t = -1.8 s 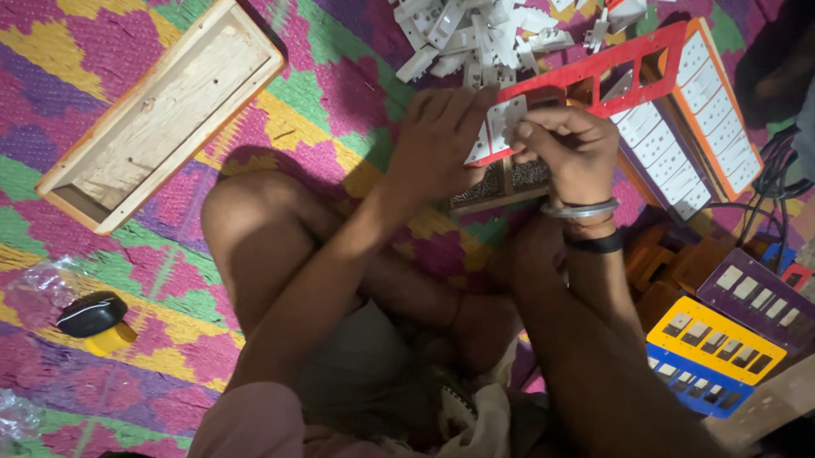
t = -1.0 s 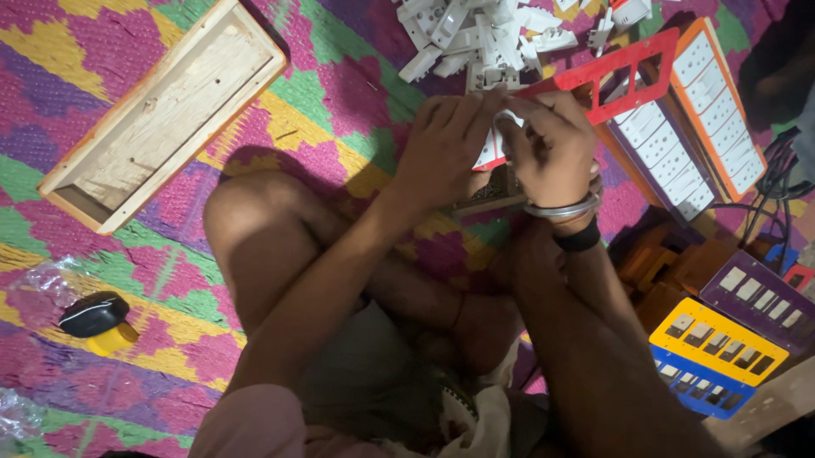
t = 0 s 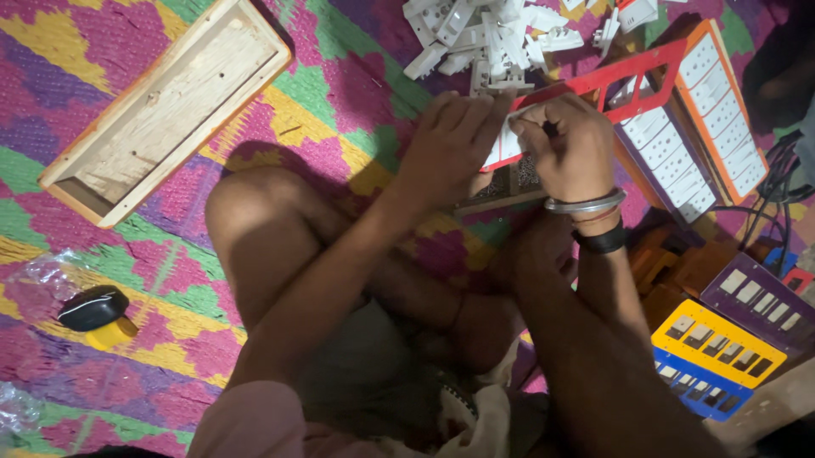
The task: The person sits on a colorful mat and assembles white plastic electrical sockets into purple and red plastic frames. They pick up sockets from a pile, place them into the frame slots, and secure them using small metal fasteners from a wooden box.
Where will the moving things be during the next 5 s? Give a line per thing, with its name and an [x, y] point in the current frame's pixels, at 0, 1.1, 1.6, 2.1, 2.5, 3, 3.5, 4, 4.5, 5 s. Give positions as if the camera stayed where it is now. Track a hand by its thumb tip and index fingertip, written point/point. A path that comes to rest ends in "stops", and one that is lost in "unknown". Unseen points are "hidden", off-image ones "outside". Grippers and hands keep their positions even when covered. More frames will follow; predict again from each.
red plastic frame with white sockets: [579, 100] [589, 83] [592, 75] [546, 77] [525, 53] [533, 65] [543, 71] [544, 75] [542, 74] [551, 65]
left hand: [490, 173]/[508, 91] [492, 134]/[487, 110] [510, 185]/[530, 123] [474, 126]/[500, 107] [439, 95]/[482, 81] [447, 99]/[481, 99] [456, 110]/[490, 98] [471, 120]/[499, 115] [465, 111]/[499, 110] [461, 106]/[495, 108]
right hand: [521, 124]/[526, 121] [564, 121]/[554, 119] [575, 115]/[557, 120] [591, 109]/[571, 115] [516, 160]/[518, 140] [535, 136]/[534, 134] [536, 117]/[528, 119] [532, 120]/[526, 122] [536, 110]/[536, 132] [555, 110]/[543, 115]

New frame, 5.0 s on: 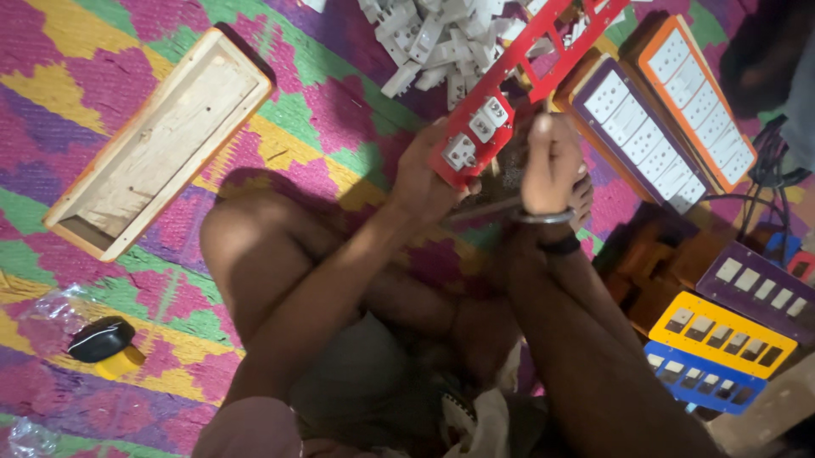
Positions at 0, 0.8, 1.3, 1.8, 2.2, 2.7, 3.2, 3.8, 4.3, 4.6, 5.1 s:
red plastic frame with white sockets: [525, 71] [522, 63] [519, 62] [504, 53] [512, 58] [530, 72] [530, 74] [513, 64] stops
left hand: [442, 118]/[476, 116] [434, 110]/[477, 114] [437, 105]/[475, 107] [430, 103]/[460, 96] [433, 107]/[465, 96] [453, 120]/[489, 113] [454, 122]/[484, 118] [433, 106]/[473, 109] [436, 105]/[471, 107] [435, 102]/[473, 105] [440, 106]/[470, 101]
right hand: [534, 114]/[525, 119] [517, 153]/[525, 113] [530, 150]/[527, 130] [509, 169]/[506, 163] [513, 169]/[510, 154] [510, 139]/[504, 138] [505, 138]/[507, 134] [511, 157]/[506, 132] [503, 174]/[507, 126] [500, 184]/[491, 159] [514, 174]/[510, 155]

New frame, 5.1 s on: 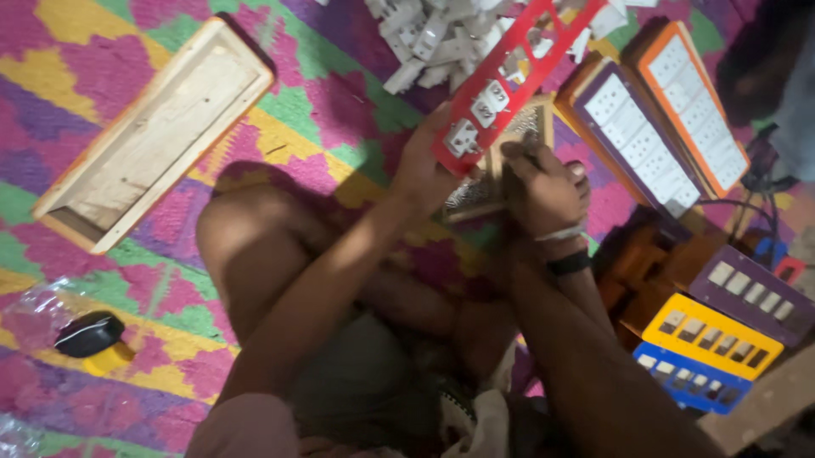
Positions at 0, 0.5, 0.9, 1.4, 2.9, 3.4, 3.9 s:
red plastic frame with white sockets: [520, 60] [534, 79] [560, 99] [560, 101] [572, 108] [537, 78] [536, 78]
left hand: [442, 104]/[472, 100] [457, 119]/[482, 114] [480, 141]/[499, 128] [481, 146]/[503, 124] [490, 154]/[510, 137] [465, 121]/[481, 114] [464, 115]/[479, 113]
right hand: [513, 175]/[510, 155] [512, 169]/[518, 163] [527, 129]/[527, 128] [529, 131]/[528, 129] [547, 136]/[573, 128] [546, 158]/[546, 152] [511, 173]/[510, 166]

